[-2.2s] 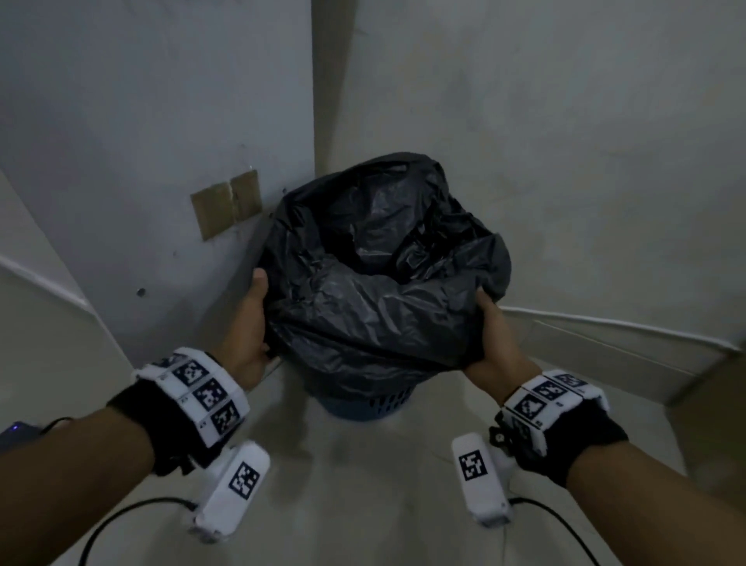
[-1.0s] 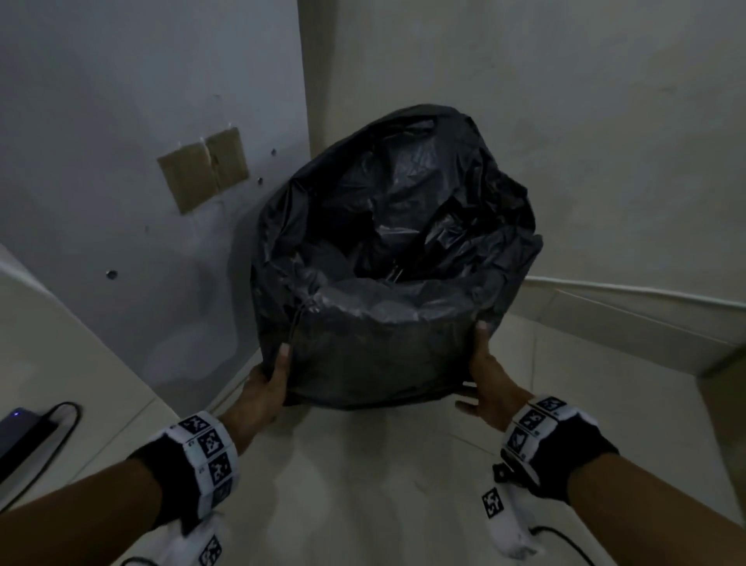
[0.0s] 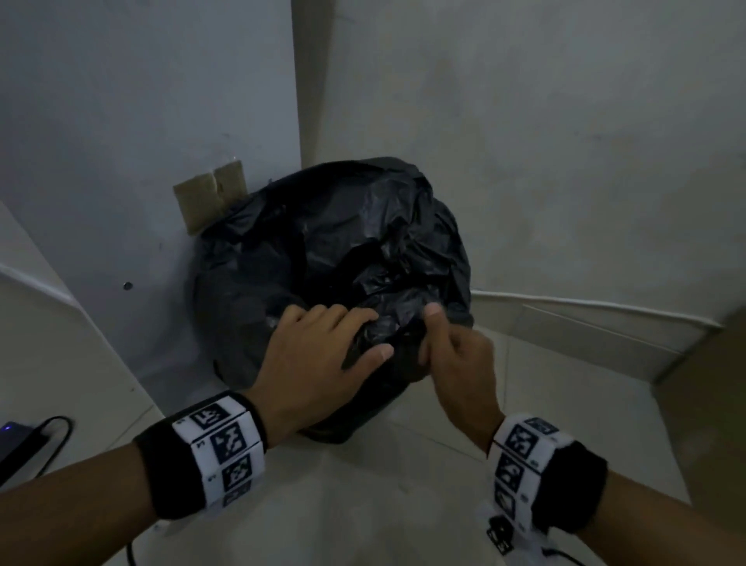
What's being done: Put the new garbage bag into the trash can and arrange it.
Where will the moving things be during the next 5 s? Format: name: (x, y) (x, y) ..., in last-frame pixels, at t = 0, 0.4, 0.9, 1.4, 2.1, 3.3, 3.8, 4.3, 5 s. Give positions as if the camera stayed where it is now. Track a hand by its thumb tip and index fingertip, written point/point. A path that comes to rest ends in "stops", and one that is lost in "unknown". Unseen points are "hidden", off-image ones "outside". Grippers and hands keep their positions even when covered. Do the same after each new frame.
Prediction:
black garbage bag: (338, 274) (383, 297) (372, 254) (365, 263) (380, 297) (367, 302) (389, 301) (391, 295) (375, 319)
blue plastic mesh trash can: hidden (350, 422) (386, 375) (371, 374) hidden hidden (336, 384) (354, 394) hidden
left hand: (387, 344)/(370, 323) (314, 319)/(315, 316) (390, 344)/(380, 279) (369, 308)/(369, 298) (364, 338)/(375, 297) (273, 326)/(334, 369) (299, 277)/(334, 290) (293, 287)/(322, 289) (294, 289)/(279, 310)
right hand: (429, 301)/(431, 363) (491, 277)/(459, 302) (437, 277)/(420, 284) (439, 349)/(420, 359) (468, 363)/(466, 392) (398, 302)/(400, 303) (465, 253)/(475, 278) (483, 251)/(498, 278) (421, 269)/(457, 286)

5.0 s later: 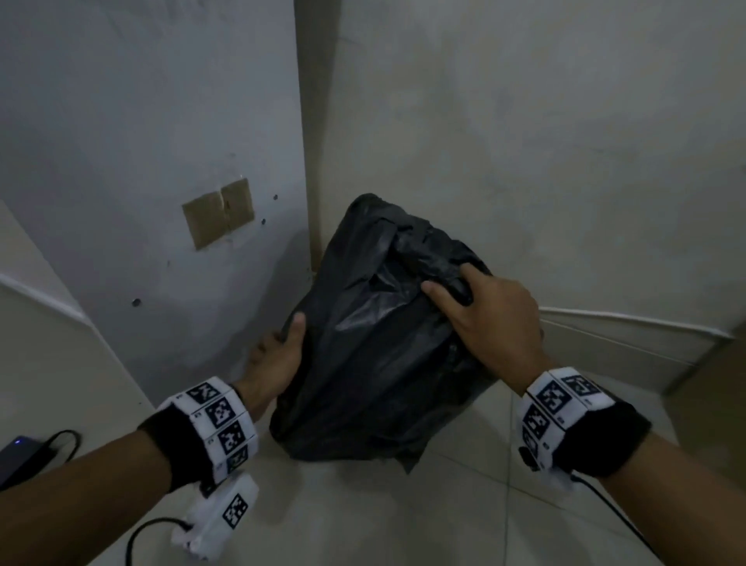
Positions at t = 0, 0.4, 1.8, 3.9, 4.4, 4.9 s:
black garbage bag: (379, 333) (366, 320) (442, 331) (513, 374) (508, 393) (464, 369)
left hand: (299, 304)/(284, 324) (318, 242)/(315, 262) (343, 255)/(321, 287) (396, 263)/(366, 299) (409, 261)/(369, 290) (371, 264)/(339, 297)
right hand: (424, 283)/(461, 300) (327, 358)/(364, 346) (394, 314)/(409, 311) (401, 299)/(399, 307) unknown

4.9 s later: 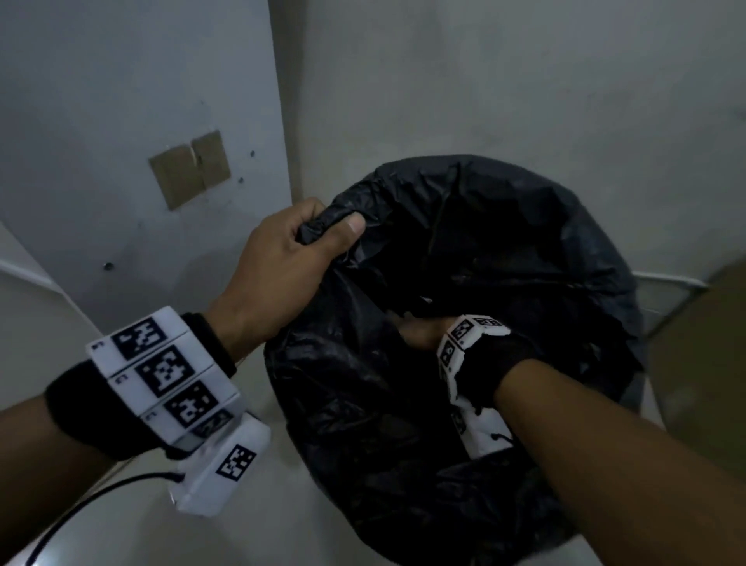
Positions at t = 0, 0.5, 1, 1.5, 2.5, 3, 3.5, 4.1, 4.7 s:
black garbage bag: (455, 321) (422, 307) (365, 310) (368, 292) (367, 278) (351, 271) (341, 264) (337, 267) (333, 270)
left hand: (359, 211)/(326, 249) (316, 193)/(291, 233) (268, 217)/(275, 233) (223, 189)/(275, 205) (315, 338)/(292, 322) (349, 341)/(321, 312) (311, 335)/(302, 345) (335, 335)/(319, 321) (308, 266)/(297, 252)
right hand: (382, 331)/(389, 319) (331, 360)/(339, 328) (396, 245)/(390, 226) (467, 258)/(472, 205) (431, 317)/(430, 317) (404, 299)/(402, 305) (400, 318)/(409, 318) (420, 308)/(424, 294) (436, 238)/(428, 247)

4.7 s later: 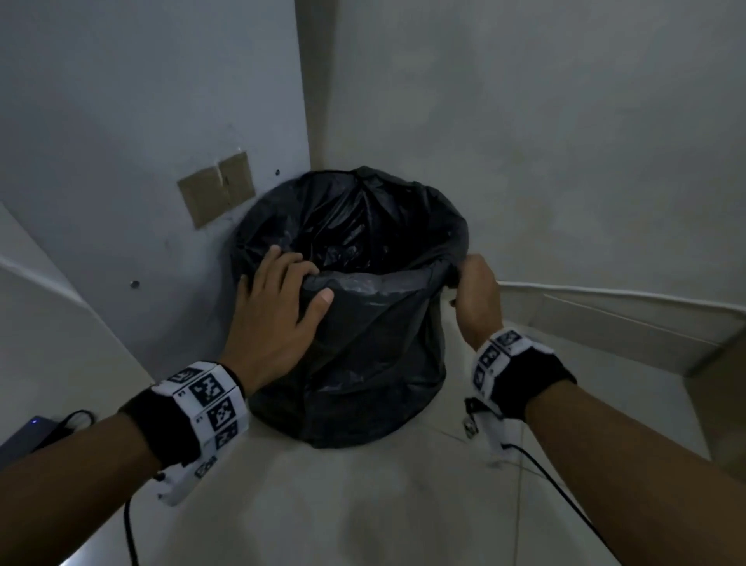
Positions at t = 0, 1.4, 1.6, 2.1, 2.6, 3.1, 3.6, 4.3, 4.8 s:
left hand: (326, 290)/(316, 273) (371, 302)/(367, 281) (370, 310)/(362, 265) (320, 287)/(338, 265) (361, 305)/(361, 301) (358, 318)/(342, 319) (350, 295)/(359, 283) (311, 289)/(306, 301) (318, 293)/(308, 307)
right hand: (460, 261)/(451, 269) (447, 296)/(447, 300) (445, 329)/(450, 331) (446, 295)/(440, 283) (442, 335)/(445, 346) (440, 334)/(446, 335) (464, 277)/(470, 252) (445, 292)/(446, 273) (437, 318)/(432, 318)

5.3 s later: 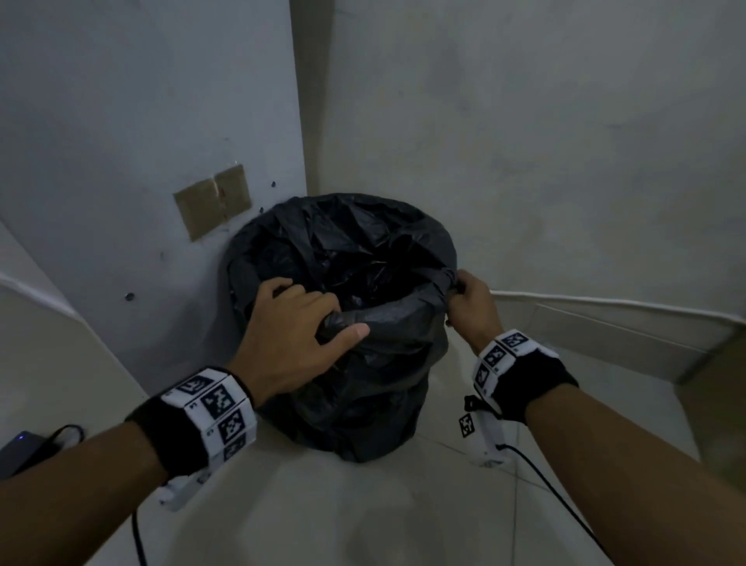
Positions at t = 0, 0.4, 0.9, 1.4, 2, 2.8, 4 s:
black garbage bag: (347, 309) (347, 318) (347, 315) (340, 321) (335, 333) (364, 326) (382, 264)
left hand: (364, 323)/(329, 331) (319, 319)/(293, 321) (334, 325)/(328, 317) (308, 317)/(289, 323) (272, 286)/(259, 314) (369, 334)/(383, 289) (306, 274)/(252, 299)
right hand: (448, 293)/(443, 295) (437, 314)/(440, 322) (449, 300)/(438, 302) (484, 271)/(478, 270) (422, 286)/(427, 293) (419, 301)/(424, 298) (456, 259)/(478, 255)

